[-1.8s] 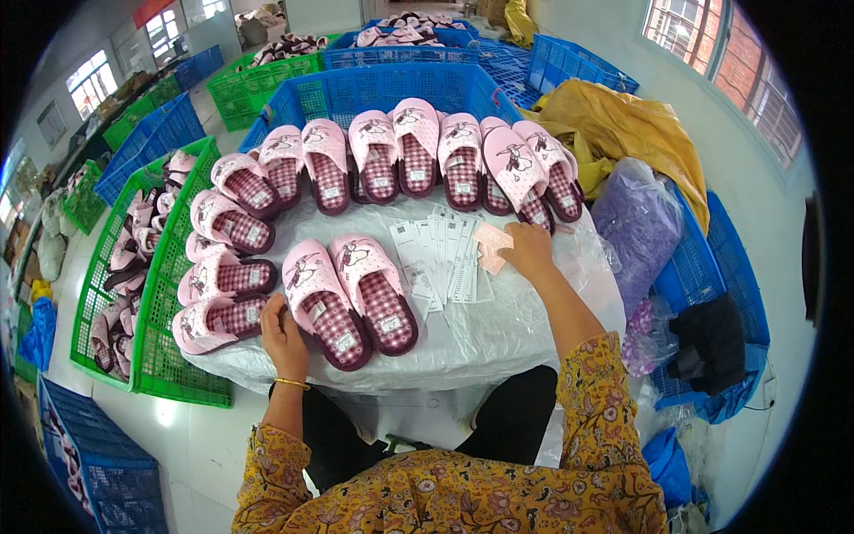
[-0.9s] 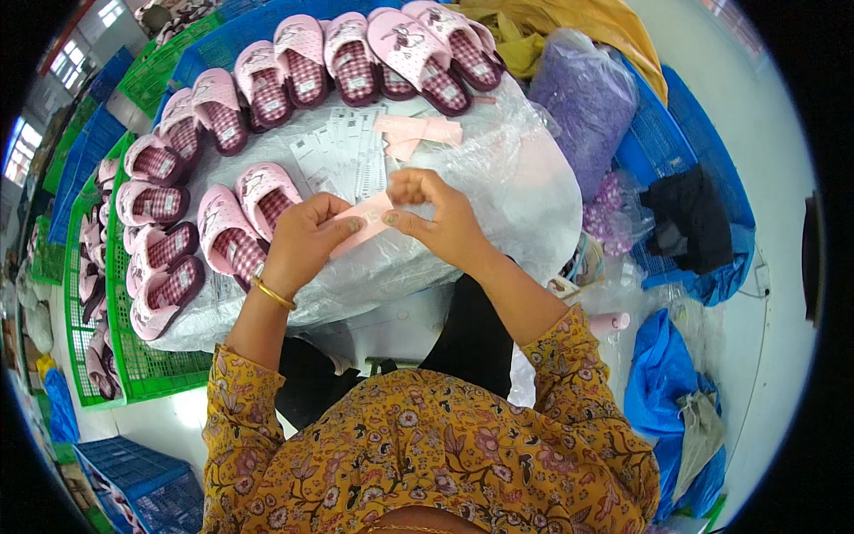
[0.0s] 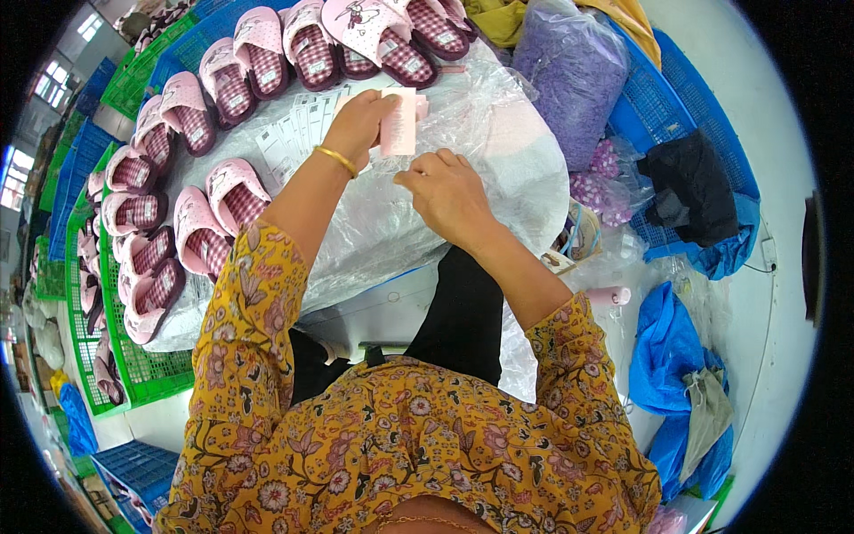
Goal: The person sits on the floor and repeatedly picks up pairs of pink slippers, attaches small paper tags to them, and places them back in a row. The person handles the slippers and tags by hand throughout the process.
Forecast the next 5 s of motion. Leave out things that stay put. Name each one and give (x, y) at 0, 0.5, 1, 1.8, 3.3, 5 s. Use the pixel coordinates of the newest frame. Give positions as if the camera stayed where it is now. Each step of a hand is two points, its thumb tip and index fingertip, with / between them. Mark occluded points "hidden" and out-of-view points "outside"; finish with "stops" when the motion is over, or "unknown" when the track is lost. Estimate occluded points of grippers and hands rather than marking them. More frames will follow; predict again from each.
pink paper tag: (398, 121) (408, 129) (410, 137) (393, 307) (389, 330) (383, 309)
thin tag string: hidden hidden (401, 292) (418, 282) (425, 345) (405, 340)
left hand: (400, 96)/(399, 106) (411, 109)/(415, 116) (408, 116)/(404, 126) (386, 279)/(404, 275) (384, 311)/(383, 317) (380, 301)/(383, 304)
right hand: (420, 191)/(402, 182) (398, 198)/(394, 197) (416, 280)/(417, 272) (430, 272)/(428, 261) (401, 270)/(394, 265) (386, 314)/(391, 301)

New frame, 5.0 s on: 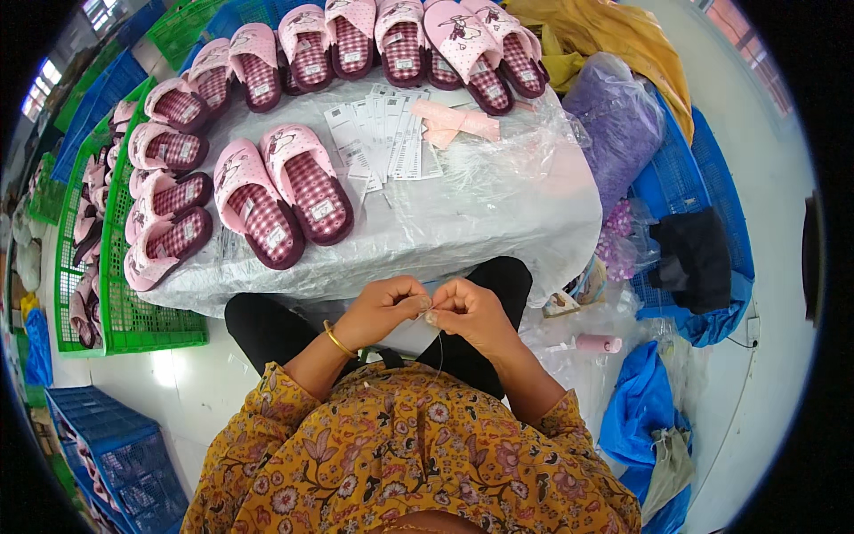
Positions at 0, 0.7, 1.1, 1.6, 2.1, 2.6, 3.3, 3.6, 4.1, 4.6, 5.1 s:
pink paper tag: (424, 311) hidden hidden (447, 304) (451, 308) (447, 307) hidden hidden hidden hidden hidden
white barcode tag: hidden hidden hidden hidden (335, 152) (340, 114) (393, 229) (405, 265) (394, 280) (383, 278) (396, 261)
thin tag string: (440, 344) (427, 302) (414, 290) (430, 291) (444, 292) (458, 293) hidden hidden hidden hidden hidden
left hand: (423, 303)/(423, 306) (424, 290)/(417, 289) (411, 245)/(408, 236) (356, 140)/(329, 121) (347, 129)/(321, 114) (320, 72)/(305, 80) (359, 172)/(345, 148) (399, 269)/(399, 231) (389, 259)/(388, 252) (380, 260)/(379, 260) (387, 269)/(386, 266)
right hand: (429, 316)/(433, 305) (431, 306)/(435, 293) (440, 291)/(442, 279) (455, 294)/(453, 287) (455, 294)/(451, 285) (465, 295)/(464, 287) (415, 237)/(417, 227) (418, 243)/(421, 232) (408, 253)/(410, 244) (401, 264)/(405, 243) (403, 267)/(407, 250)

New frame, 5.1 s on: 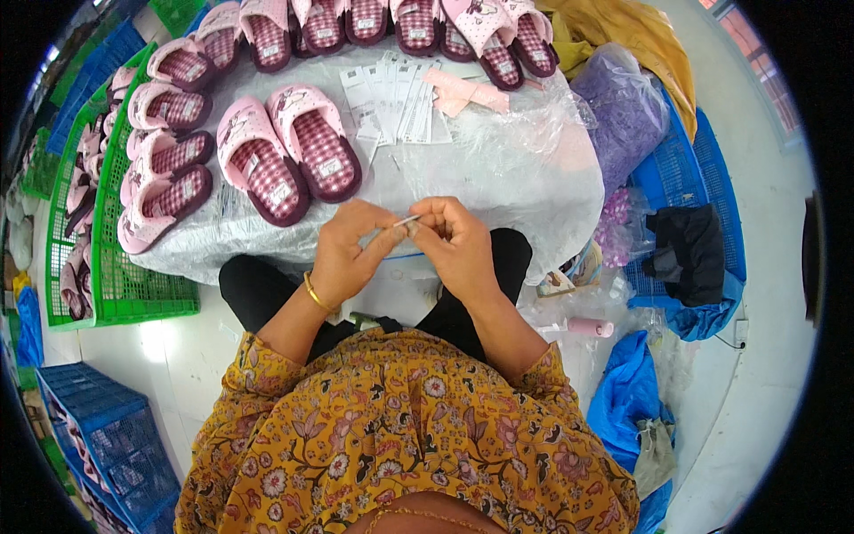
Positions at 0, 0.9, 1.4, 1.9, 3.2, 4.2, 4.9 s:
white barcode tag: (404, 223) (411, 276) (437, 282) stops
thin tag string: hidden (422, 239) (438, 244) (442, 244) (440, 249) stops
left hand: (395, 229)/(394, 227) (403, 212)/(403, 203) (359, 148)/(366, 136) (370, 146)/(360, 130) (365, 147)/(355, 130) (412, 157)/(398, 141) (420, 154)/(399, 155)
right hand: (411, 229)/(415, 213) (421, 238)/(423, 235) (441, 234)/(444, 231) (446, 238)/(450, 236) (440, 239)/(444, 237) (437, 244)/(442, 244) (445, 245)/(448, 244)

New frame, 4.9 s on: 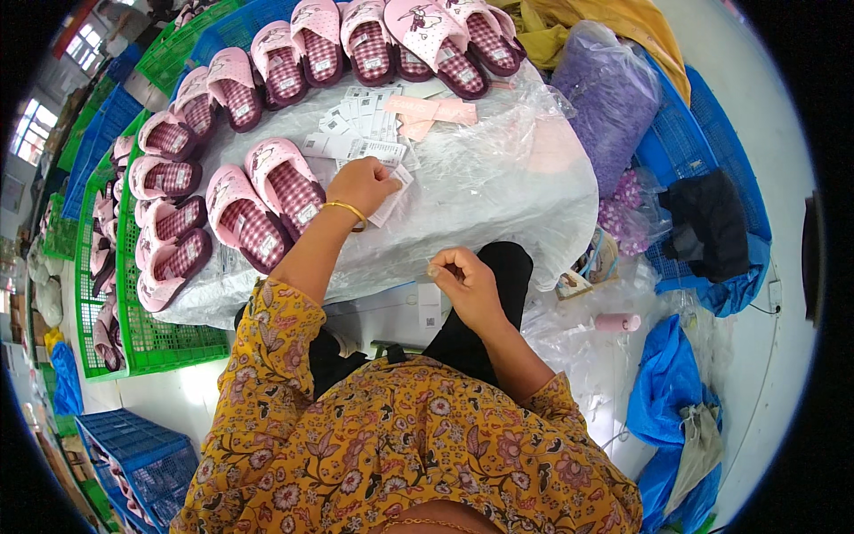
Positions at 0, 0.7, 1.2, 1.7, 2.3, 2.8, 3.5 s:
white barcode tag: (428, 307) (414, 300) (401, 295) (392, 297) (380, 288) (391, 286) (402, 276)
white barcode tag: (390, 196) (363, 169) (381, 201) (379, 208) (375, 229) (376, 234) (377, 181)
thin tag string: (430, 276) (412, 254) (401, 243) (400, 245) (400, 243) (407, 253) (423, 235)
left hand: (396, 183)/(378, 187) (367, 179)/(351, 180) (377, 209)/(356, 203) (383, 216)/(360, 214) (388, 227)/(371, 227) (393, 241)/(395, 234) (392, 189)/(392, 187)
right hand: (430, 270)/(434, 268) (415, 233)/(417, 231) (397, 216)/(407, 186) (397, 222)/(403, 196) (402, 225)/(403, 211) (404, 247)/(404, 238) (425, 218)/(424, 202)

